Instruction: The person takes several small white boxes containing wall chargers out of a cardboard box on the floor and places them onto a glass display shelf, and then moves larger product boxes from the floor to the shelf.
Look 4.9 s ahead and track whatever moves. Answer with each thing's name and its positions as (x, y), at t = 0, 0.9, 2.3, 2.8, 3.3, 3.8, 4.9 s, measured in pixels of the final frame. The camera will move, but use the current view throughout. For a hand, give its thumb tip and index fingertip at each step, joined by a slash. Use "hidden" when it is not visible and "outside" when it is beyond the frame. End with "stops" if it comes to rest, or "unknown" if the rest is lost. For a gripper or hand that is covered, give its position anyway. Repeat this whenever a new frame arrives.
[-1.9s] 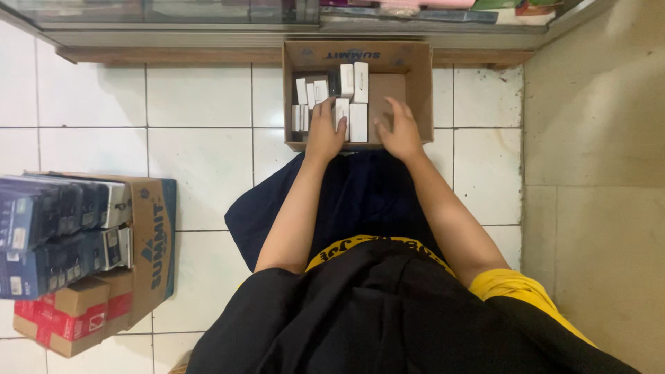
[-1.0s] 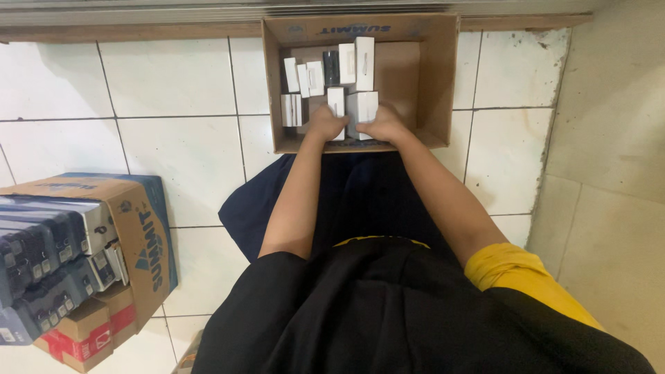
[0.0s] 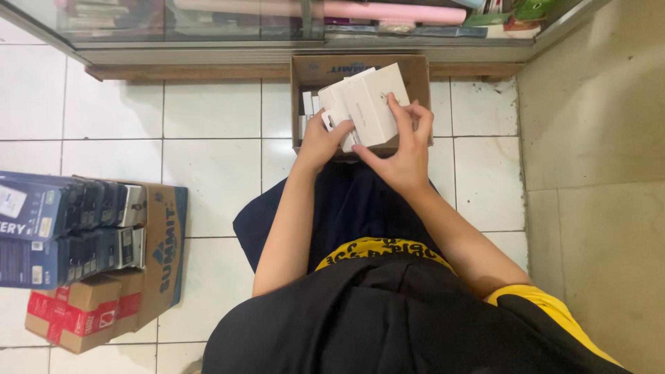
pair of white 45W adapter boxes: (366, 106) (374, 128) outside outside outside outside outside
left hand: (351, 123)/(347, 110) (362, 135)/(353, 99) unknown
right hand: (357, 150)/(392, 98) (365, 160)/(413, 115) outside outside outside outside outside

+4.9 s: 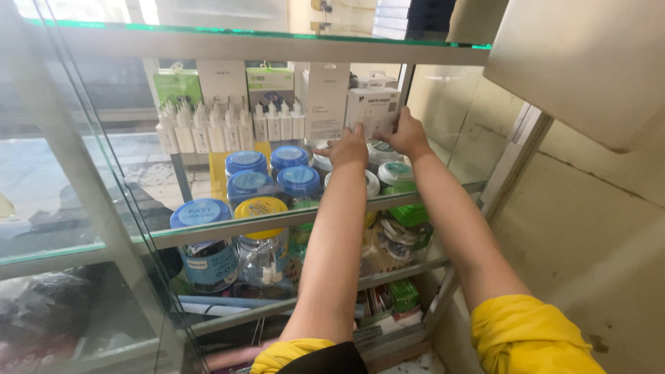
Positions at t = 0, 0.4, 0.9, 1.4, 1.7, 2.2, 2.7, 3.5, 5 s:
left hand: (359, 140)/(358, 128) (358, 144)/(356, 128) (360, 144)/(356, 131) (347, 189)/(326, 175) (333, 328)/(310, 270) outside outside outside outside
right hand: (374, 135)/(399, 118) (376, 141)/(393, 123) (379, 147)/(397, 138) (387, 174)/(392, 165) (368, 283)/(378, 246) outside outside outside outside

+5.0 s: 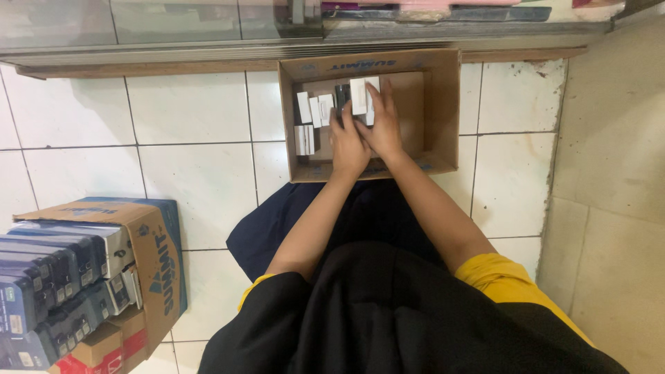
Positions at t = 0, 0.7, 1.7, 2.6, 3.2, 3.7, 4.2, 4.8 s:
white and black product boxes bundle: (352, 98) (356, 115) (444, 136) outside hidden hidden hidden hidden
left hand: (361, 135)/(346, 102) (367, 143)/(337, 110) (442, 178)/(405, 139) unknown
right hand: (355, 124)/(368, 85) (357, 135)/(369, 113) (455, 117)/(460, 112) (614, 297)/outside unknown

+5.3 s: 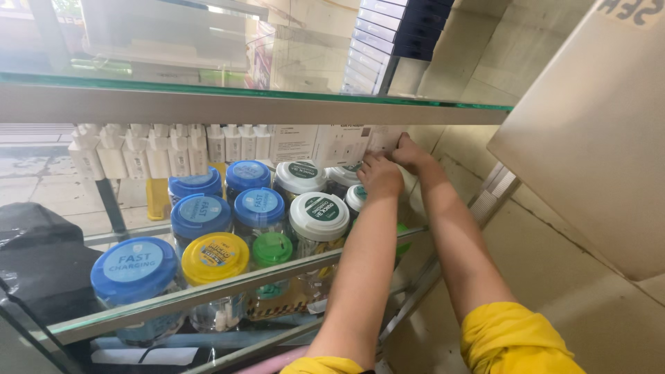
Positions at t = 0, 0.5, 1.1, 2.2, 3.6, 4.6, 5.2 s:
white and black product boxes bundle: (386, 139) (391, 138) (390, 125) hidden hidden hidden hidden
left hand: (389, 168)/(371, 153) (415, 188)/(400, 170) (406, 210)/(390, 189) outside outside outside outside
right hand: (382, 154)/(397, 137) (385, 149)/(383, 133) (386, 150)/(388, 146) outside outside outside outside

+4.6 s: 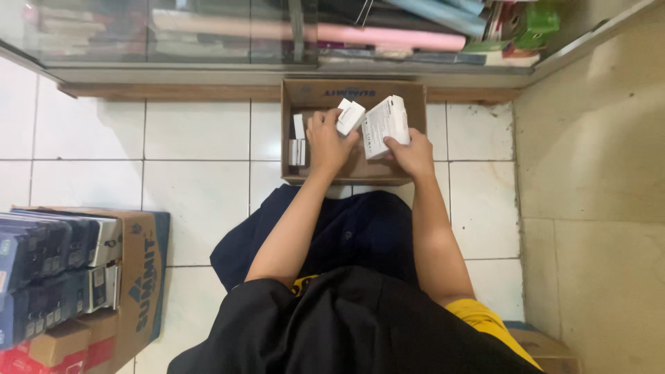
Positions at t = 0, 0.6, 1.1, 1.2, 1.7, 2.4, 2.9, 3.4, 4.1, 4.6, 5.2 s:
white Samsung charger box: (384, 127) (393, 117) (412, 84) (424, 68) outside outside outside outside outside outside outside
pair of small white charger boxes: (349, 116) (367, 122) (394, 147) (404, 138) outside outside outside outside outside outside outside
left hand: (353, 133)/(340, 113) (367, 143)/(355, 112) (395, 156)/(391, 135) (397, 147)/(394, 119) unknown
right hand: (387, 139)/(395, 137) (392, 138)/(393, 129) (415, 124)/(412, 108) (425, 114)/(422, 94) outside unknown

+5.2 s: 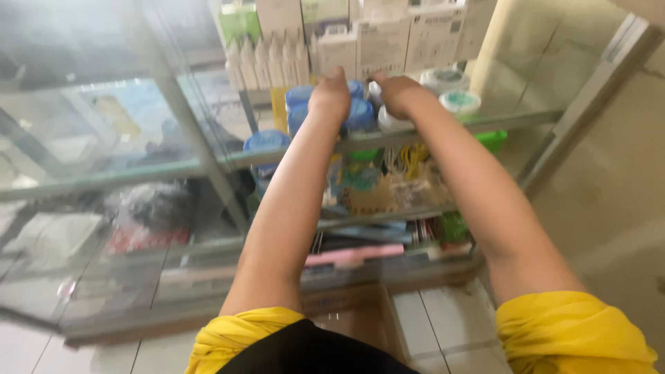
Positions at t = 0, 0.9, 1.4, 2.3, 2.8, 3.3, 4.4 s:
bunch of slim white charger boxes: hidden hidden outside (293, 373) outside outside (293, 84)
small white charger box: (280, 369) (280, 369) (280, 369) (302, 357) outside (341, 351) (342, 91)
left hand: (338, 90)/(335, 64) outside outside outside outside/(304, 373) (315, 369)/(307, 335) (315, 102)/(279, 78)
right hand: (390, 95)/(368, 76) outside/(340, 348) outside/(301, 358) (305, 353)/(302, 352) outside (348, 353)/(344, 329) (353, 97)/(363, 68)

